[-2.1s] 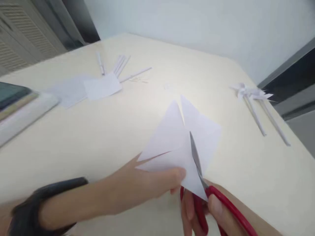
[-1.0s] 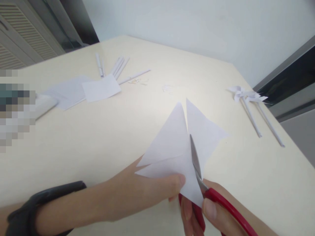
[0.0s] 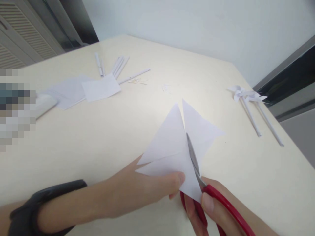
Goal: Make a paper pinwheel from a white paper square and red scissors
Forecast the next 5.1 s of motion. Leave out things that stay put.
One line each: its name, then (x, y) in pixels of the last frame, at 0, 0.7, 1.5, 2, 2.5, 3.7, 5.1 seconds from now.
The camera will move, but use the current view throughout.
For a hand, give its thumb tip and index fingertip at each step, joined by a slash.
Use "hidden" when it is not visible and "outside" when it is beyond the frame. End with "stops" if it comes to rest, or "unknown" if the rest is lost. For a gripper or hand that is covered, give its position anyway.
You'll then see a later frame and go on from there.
white paper square with diagonal slits: (184, 149) (185, 150) (180, 142) (162, 125) (175, 153) (181, 140) (173, 193)
red-handled scissors: (202, 186) (203, 186) (203, 185) (215, 166) (209, 149) (210, 175) (210, 175)
left hand: (182, 176)/(168, 197) (182, 176)/(172, 201) (181, 168)/(165, 192) (165, 141)/(156, 165) (182, 179)/(171, 208) (184, 180)/(173, 179) (184, 160)/(179, 169)
right hand: (203, 192)/(183, 213) (199, 195)/(188, 219) (199, 204)/(198, 230) (205, 171)/(212, 179) (210, 156)/(207, 149) (213, 130)/(201, 133) (188, 157)/(188, 161)

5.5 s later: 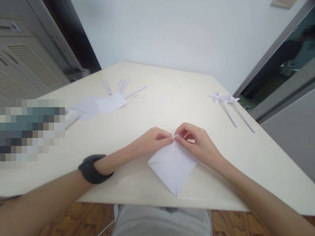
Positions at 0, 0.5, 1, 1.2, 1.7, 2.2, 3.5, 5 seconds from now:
right hand: (178, 137)/(176, 139) (180, 137)/(175, 135) (180, 137)/(177, 136) (179, 137)/(177, 137) (179, 136)/(177, 138) (179, 136)/(176, 138) (181, 136)/(176, 137) (183, 138)/(173, 133)

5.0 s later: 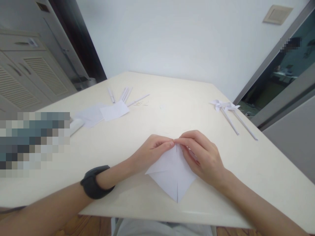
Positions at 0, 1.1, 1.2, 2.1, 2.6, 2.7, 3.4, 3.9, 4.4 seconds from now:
left hand: (175, 143)/(171, 157) (178, 147)/(175, 161) (179, 147)/(176, 162) (177, 149)/(173, 163) (177, 150)/(170, 163) (177, 150)/(168, 162) (179, 150)/(171, 163) stops
right hand: (184, 147)/(175, 142) (185, 146)/(177, 145) (183, 146)/(178, 145) (181, 146)/(181, 150) stops

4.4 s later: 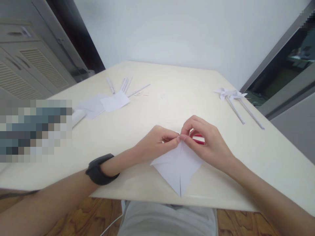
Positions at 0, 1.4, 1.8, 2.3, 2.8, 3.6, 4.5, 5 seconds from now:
right hand: (183, 137)/(184, 139) (183, 138)/(184, 139) (184, 136)/(186, 138) (183, 138)/(185, 140) (183, 139)/(187, 142) (184, 138)/(189, 143) (183, 139)/(184, 142) (184, 140)/(187, 145)

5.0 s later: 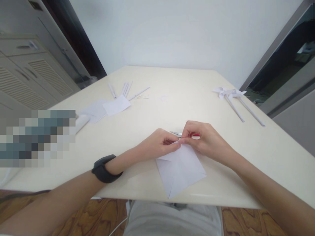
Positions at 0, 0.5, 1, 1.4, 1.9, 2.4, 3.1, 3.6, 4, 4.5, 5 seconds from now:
left hand: (180, 145)/(170, 152) (180, 144)/(173, 153) (180, 145)/(175, 153) (182, 142)/(172, 152) (181, 145)/(169, 150) (181, 145)/(171, 151) (179, 143)/(176, 150) (180, 141)/(176, 149) (181, 138)/(179, 139) (179, 135)/(178, 139) (182, 139)/(181, 141)

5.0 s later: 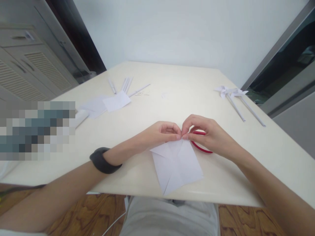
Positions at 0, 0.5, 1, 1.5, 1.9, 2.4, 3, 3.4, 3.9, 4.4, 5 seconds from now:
white paper square with diagonal slits: (176, 163) (177, 168) (179, 160) (179, 158) (179, 155) (177, 154) (179, 155) (178, 155) (175, 154) (167, 158) (173, 160)
left hand: (183, 136)/(182, 138) (183, 138)/(182, 141) (183, 133)/(180, 134) (182, 132)/(182, 134) (180, 130)/(180, 132) (176, 133)/(179, 134) (177, 135)/(180, 133) (176, 136)/(180, 134) (175, 133)/(178, 133) (177, 138)/(180, 136) (179, 154)/(185, 151)
right hand: (184, 135)/(184, 137) (185, 139)/(185, 140) (185, 136)/(185, 135) (186, 135)/(188, 134) (185, 132)/(185, 130) (185, 136)/(183, 132) (185, 135)/(181, 132) (184, 135)/(181, 133) (184, 135)/(181, 134) (194, 137)/(193, 139) (192, 153)/(190, 153)

